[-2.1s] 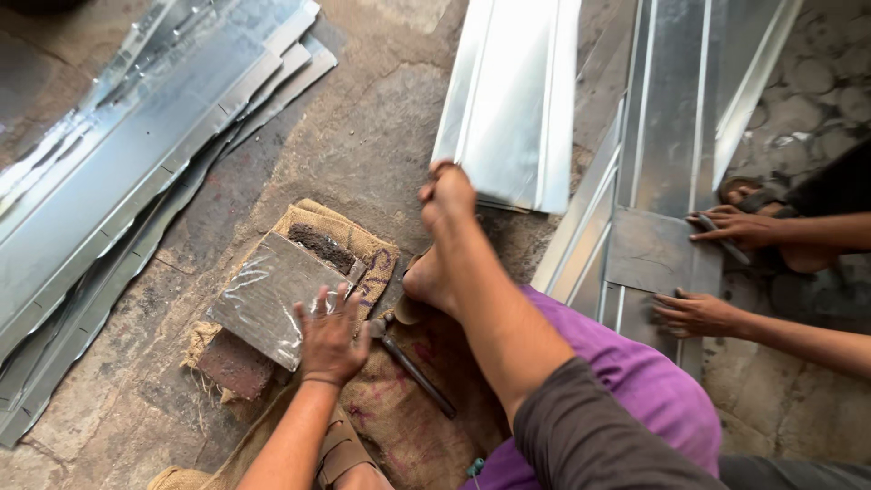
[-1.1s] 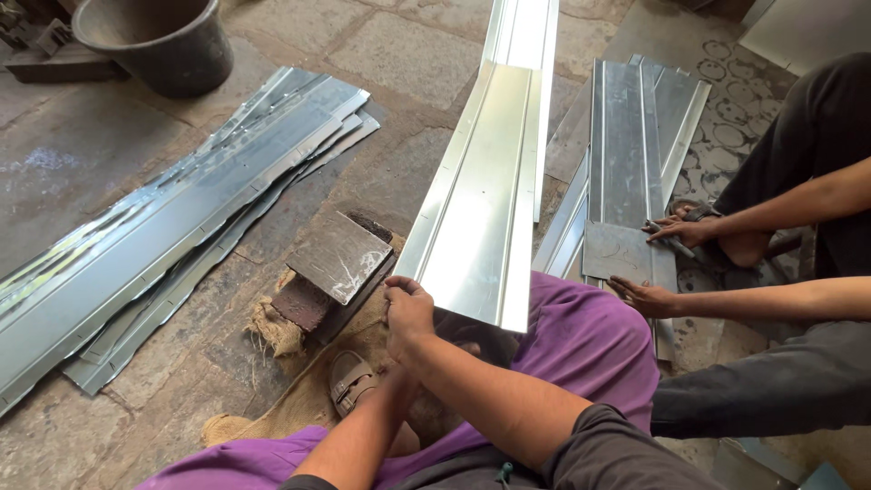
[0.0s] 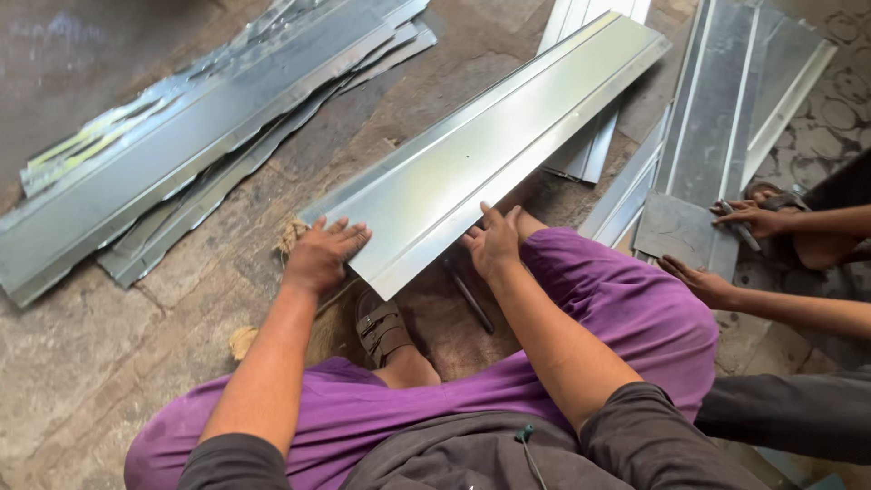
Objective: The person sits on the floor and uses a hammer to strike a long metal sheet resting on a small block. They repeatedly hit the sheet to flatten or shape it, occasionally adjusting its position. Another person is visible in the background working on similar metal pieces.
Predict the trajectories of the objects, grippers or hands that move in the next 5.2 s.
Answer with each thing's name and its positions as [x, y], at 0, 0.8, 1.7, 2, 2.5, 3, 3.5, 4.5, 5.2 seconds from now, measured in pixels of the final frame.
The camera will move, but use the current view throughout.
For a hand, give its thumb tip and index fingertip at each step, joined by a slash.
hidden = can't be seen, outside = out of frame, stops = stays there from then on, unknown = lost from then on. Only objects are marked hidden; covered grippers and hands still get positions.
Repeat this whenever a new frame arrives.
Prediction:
long shiny ribbed metal sheet: [487, 147] [468, 169] [483, 130] [459, 128] [447, 128] [449, 123] [452, 123] [467, 118] [461, 133]
dark metal hammer: [465, 293] [465, 293] [465, 293] [465, 293] [451, 300] [455, 291] [559, 146] [433, 210] [494, 160]
left hand: [332, 253]/[369, 234] [323, 246]/[300, 259] [313, 232]/[302, 244] [310, 229]/[297, 243] [311, 228]/[298, 243] [314, 225]/[293, 241] [315, 221]/[302, 238] [309, 222]/[295, 237] [312, 227]/[293, 244]
right hand: [488, 209]/[516, 216] [461, 234]/[462, 239] [443, 212]/[445, 207] [429, 214]/[437, 193] [454, 311]/[460, 297] [453, 290]/[453, 296] [581, 162]/[588, 137] [448, 238]/[448, 228] [486, 203]/[487, 201]

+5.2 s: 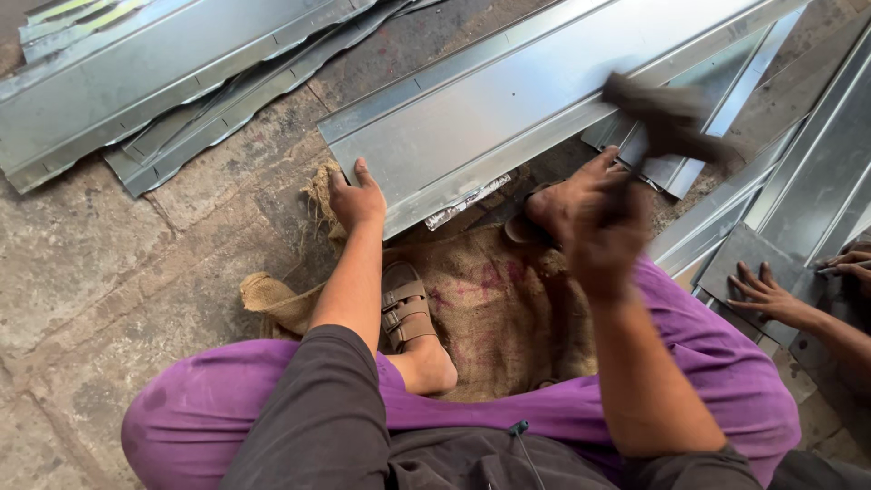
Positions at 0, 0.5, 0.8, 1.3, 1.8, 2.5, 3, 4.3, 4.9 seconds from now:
long shiny ribbed metal sheet: [565, 79] [540, 73] [531, 89] [543, 88] [563, 91] [537, 81] [574, 93] [599, 123] [581, 124]
dark metal hammer: [640, 157] [547, 175] [678, 272] [692, 290] [579, 265] [550, 201] [560, 200] [635, 295] [636, 299]
left hand: [360, 159]/[335, 172] [353, 153]/[333, 165] [352, 158]/[336, 173] [357, 155]/[346, 172] [368, 159]/[344, 170] [356, 153]/[339, 165] [368, 160]/[363, 183] [404, 158]/[375, 186] [403, 157]/[374, 192]
right hand: [593, 198]/[594, 195] [538, 212]/[546, 196] [577, 213]/[584, 198] [579, 222]/[590, 210] [527, 243]/[530, 224] [529, 230]/[537, 215] [551, 226]/[556, 208] [598, 245]/[585, 199] [555, 204]/[550, 191]

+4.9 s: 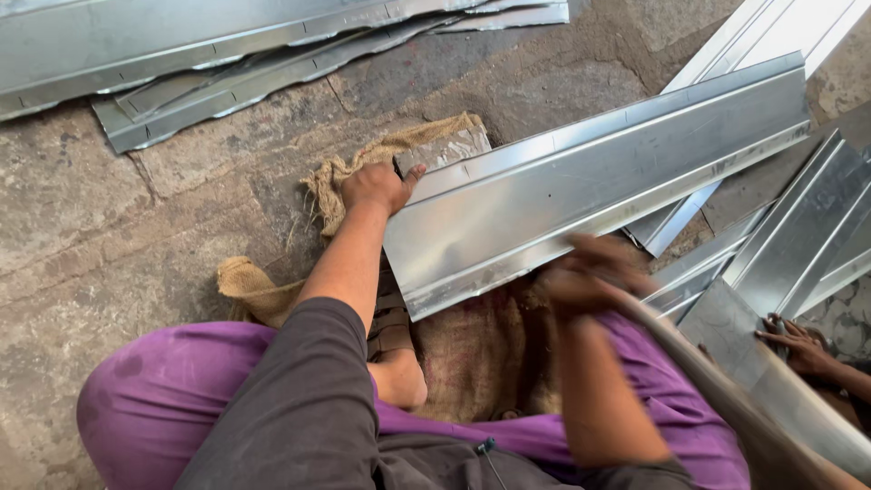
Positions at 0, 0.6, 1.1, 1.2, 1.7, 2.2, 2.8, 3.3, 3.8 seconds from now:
long shiny ribbed metal sheet: [599, 177] [616, 175] [615, 184] [615, 178] [622, 184] [613, 182] [612, 186] [605, 200] [611, 187]
dark metal hammer: [687, 361] [651, 343] [771, 349] [696, 359] [751, 372] [687, 201] [710, 213] [599, 210] [520, 210]
right hand: [582, 250]/[577, 236] [539, 242]/[546, 228] [626, 272]/[618, 262] [565, 242]/[566, 233] [614, 273]/[628, 260] [583, 247]/[581, 248] [583, 242]/[587, 239] [543, 249]/[553, 244] [516, 251]/[524, 236]

